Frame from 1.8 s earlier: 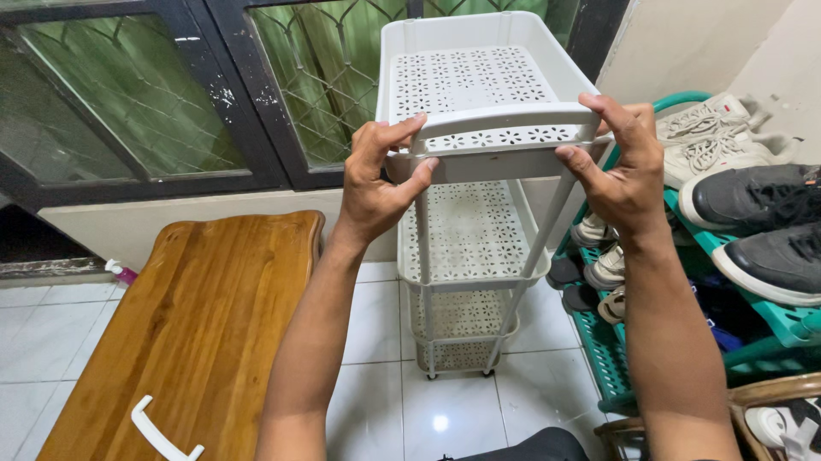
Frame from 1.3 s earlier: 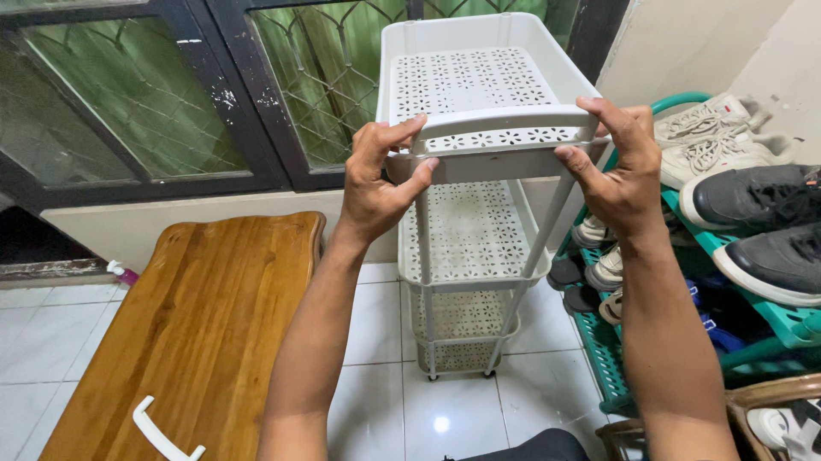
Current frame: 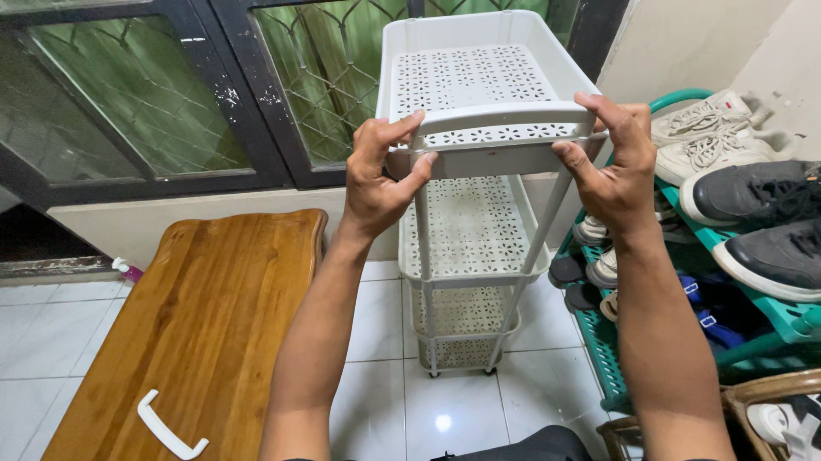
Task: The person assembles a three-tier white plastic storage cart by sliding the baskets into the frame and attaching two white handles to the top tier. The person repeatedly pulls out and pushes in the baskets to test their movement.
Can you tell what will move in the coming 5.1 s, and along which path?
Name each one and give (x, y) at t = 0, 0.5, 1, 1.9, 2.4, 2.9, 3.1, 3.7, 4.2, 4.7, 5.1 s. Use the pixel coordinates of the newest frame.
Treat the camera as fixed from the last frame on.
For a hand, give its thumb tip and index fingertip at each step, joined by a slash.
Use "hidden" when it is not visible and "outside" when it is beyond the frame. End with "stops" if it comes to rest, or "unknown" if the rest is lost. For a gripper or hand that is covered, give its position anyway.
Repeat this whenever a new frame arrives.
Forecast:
left hand: (431, 159)/(418, 117) (430, 155)/(412, 117) (434, 159)/(422, 114) (437, 157)/(426, 112) (471, 7)/(466, 24) (498, 50)/(505, 22) (477, 109)/(469, 61) (453, 156)/(428, 107) (456, 158)/(427, 109) (449, 157)/(423, 108) (445, 156)/(420, 110)
right hand: (551, 146)/(584, 103) (550, 145)/(584, 101) (551, 147)/(586, 104) (556, 142)/(586, 102) (557, 145)/(589, 105) (559, 143)/(591, 103) (558, 144)/(591, 102) outside/(610, 3) (557, 24)/(547, 42) (557, 128)/(574, 103) (535, 143)/(579, 97)

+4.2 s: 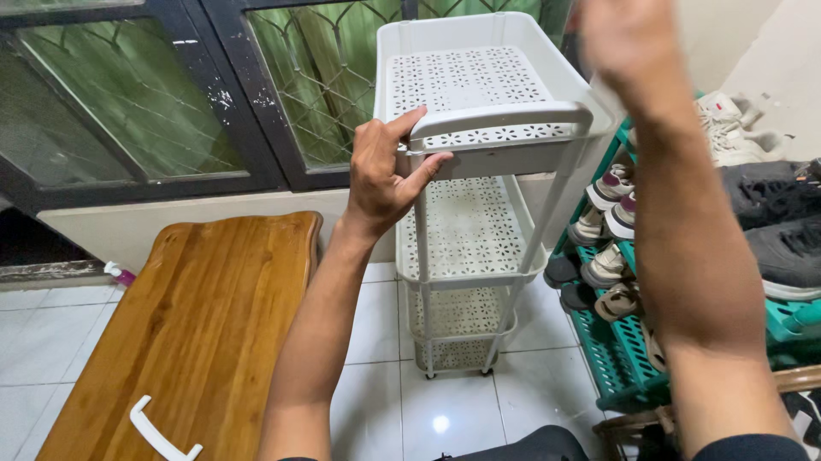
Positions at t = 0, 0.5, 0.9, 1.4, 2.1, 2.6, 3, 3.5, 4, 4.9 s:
white plastic handle: (502, 113) (497, 113) (491, 116) (495, 119) (495, 119) (495, 119) (495, 119) (494, 112) (483, 123) (360, 83)
left hand: (449, 159)/(420, 111) (443, 158)/(415, 110) (438, 157)/(413, 112) (439, 179)/(388, 121) (429, 248)/(424, 255) (428, 248)/(421, 254) (436, 262)/(428, 260) (481, 306)/(480, 274) (457, 293)/(466, 276) (375, 239)/(378, 225)
right hand: (548, 27)/(538, 44) (548, 128)/(564, 104) (527, 144)/(569, 98) (538, 172)/(616, 112) (516, 249)/(518, 250) (511, 250)/(516, 252) (548, 232)/(547, 222) (510, 204)/(514, 192) (522, 219)/(522, 202) (460, 264)/(486, 253)

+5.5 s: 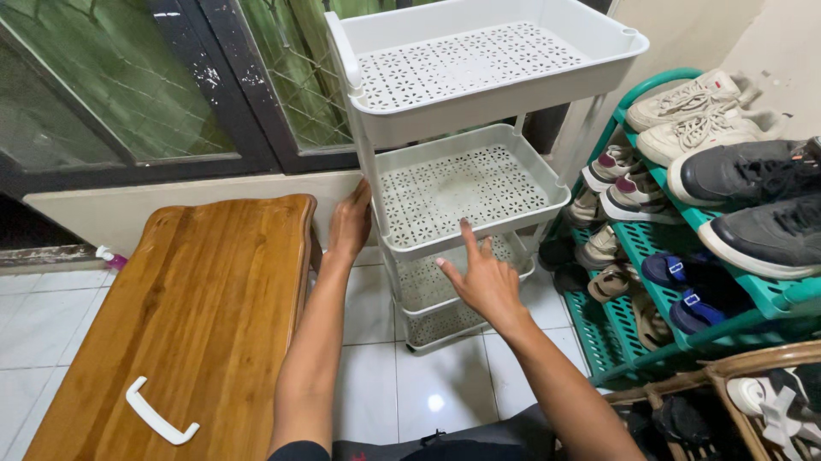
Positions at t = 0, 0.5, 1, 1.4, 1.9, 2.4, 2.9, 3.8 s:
white plastic tiered storage cart: (467, 173) (463, 172) (462, 168) (455, 165) (455, 167) (457, 168) (455, 167) (441, 182)
white plastic handle: (341, 45) (341, 44) (333, 45) (318, 24) (318, 28) (326, 29) (323, 19) hidden
left hand: (363, 206)/(372, 182) (399, 232)/(368, 212) (391, 236)/(372, 209) (364, 217)/(358, 196) (366, 221)/(361, 198) (444, 263)/(444, 235) (447, 265)/(435, 227) (383, 247)/(370, 203)
right hand: (439, 263)/(468, 217) (564, 167)/(589, 156) (552, 188)/(545, 176) (544, 200)/(541, 189) (542, 200)/(539, 188) (548, 163)/(542, 159) (539, 182)/(537, 177) (493, 232)/(513, 235)

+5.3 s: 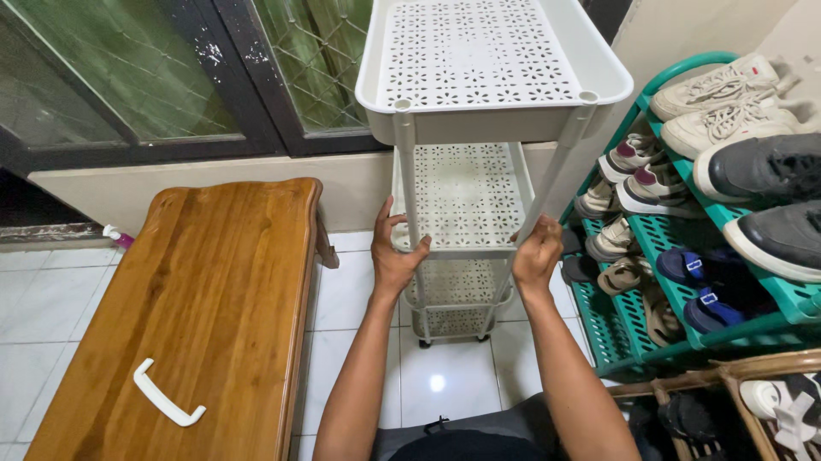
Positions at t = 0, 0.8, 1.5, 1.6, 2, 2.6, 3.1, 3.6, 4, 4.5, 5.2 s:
white plastic handle: (158, 398) (158, 398) (158, 398) (158, 398) (158, 398) (158, 398) (149, 406) (196, 359) (283, 298) (271, 303) (233, 237)
left hand: (428, 239)/(407, 221) (429, 242)/(405, 224) (366, 306)/(339, 268) (335, 319)/(302, 283) (232, 376)/(189, 354) (180, 420)/(156, 405) (167, 447)/(144, 429) (181, 413)/(148, 407) (239, 336)/(242, 318) (218, 349)/(217, 332) (152, 293)/(157, 274)
right hand: (547, 219)/(525, 225) (542, 216)/(520, 228) (382, 301)/(393, 260) (359, 312)/(360, 271) (253, 345)/(235, 307) (194, 410)/(176, 386) (188, 426)/(181, 415) (219, 359)/(214, 359) (328, 282)/(317, 293) (321, 283)/(311, 284) (293, 227)/(282, 214)

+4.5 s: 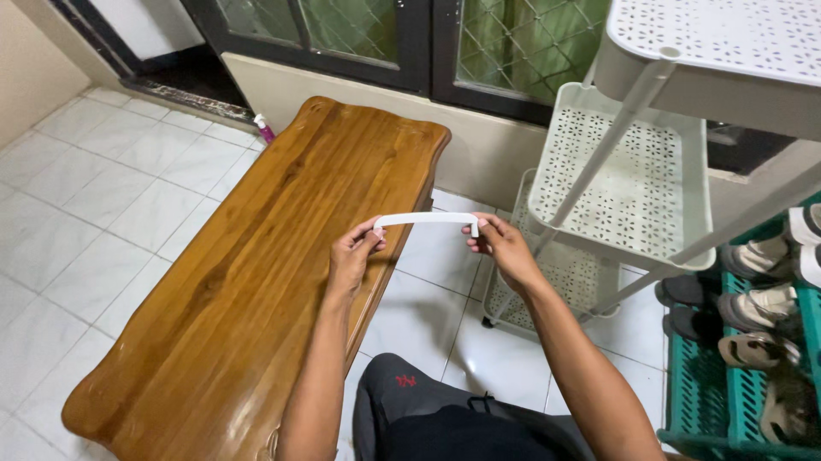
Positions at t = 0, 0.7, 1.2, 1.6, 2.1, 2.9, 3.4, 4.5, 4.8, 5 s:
white plastic tiered storage cart: (629, 166) (629, 166) (629, 166) (629, 166) (629, 166) (777, 173) (777, 171) stops
white plastic handle: (426, 218) (456, 141) outside outside outside outside outside outside outside outside
left hand: (377, 231)/(379, 218) (385, 155)/(390, 142) (602, 13)/outside (770, 41)/(786, 16) (752, 66)/(768, 40) (726, 123)/(793, 37) (735, 123)/(793, 42) (739, 112)/(792, 40) stops
right hand: (482, 221)/(469, 219) (524, 153)/(513, 138) outside outside outside outside outside outside outside outside

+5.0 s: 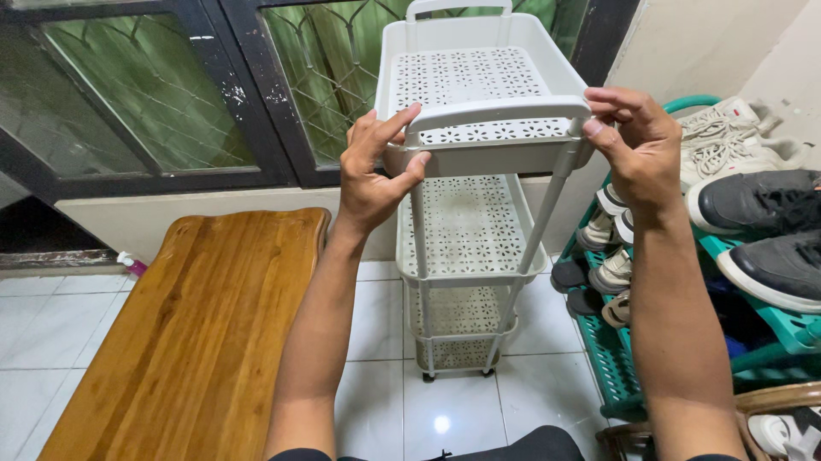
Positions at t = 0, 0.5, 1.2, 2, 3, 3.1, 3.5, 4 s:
right hand: (590, 126)/(593, 97) (559, 160)/(583, 100) (546, 148)/(581, 103) (544, 148)/(577, 104) stops

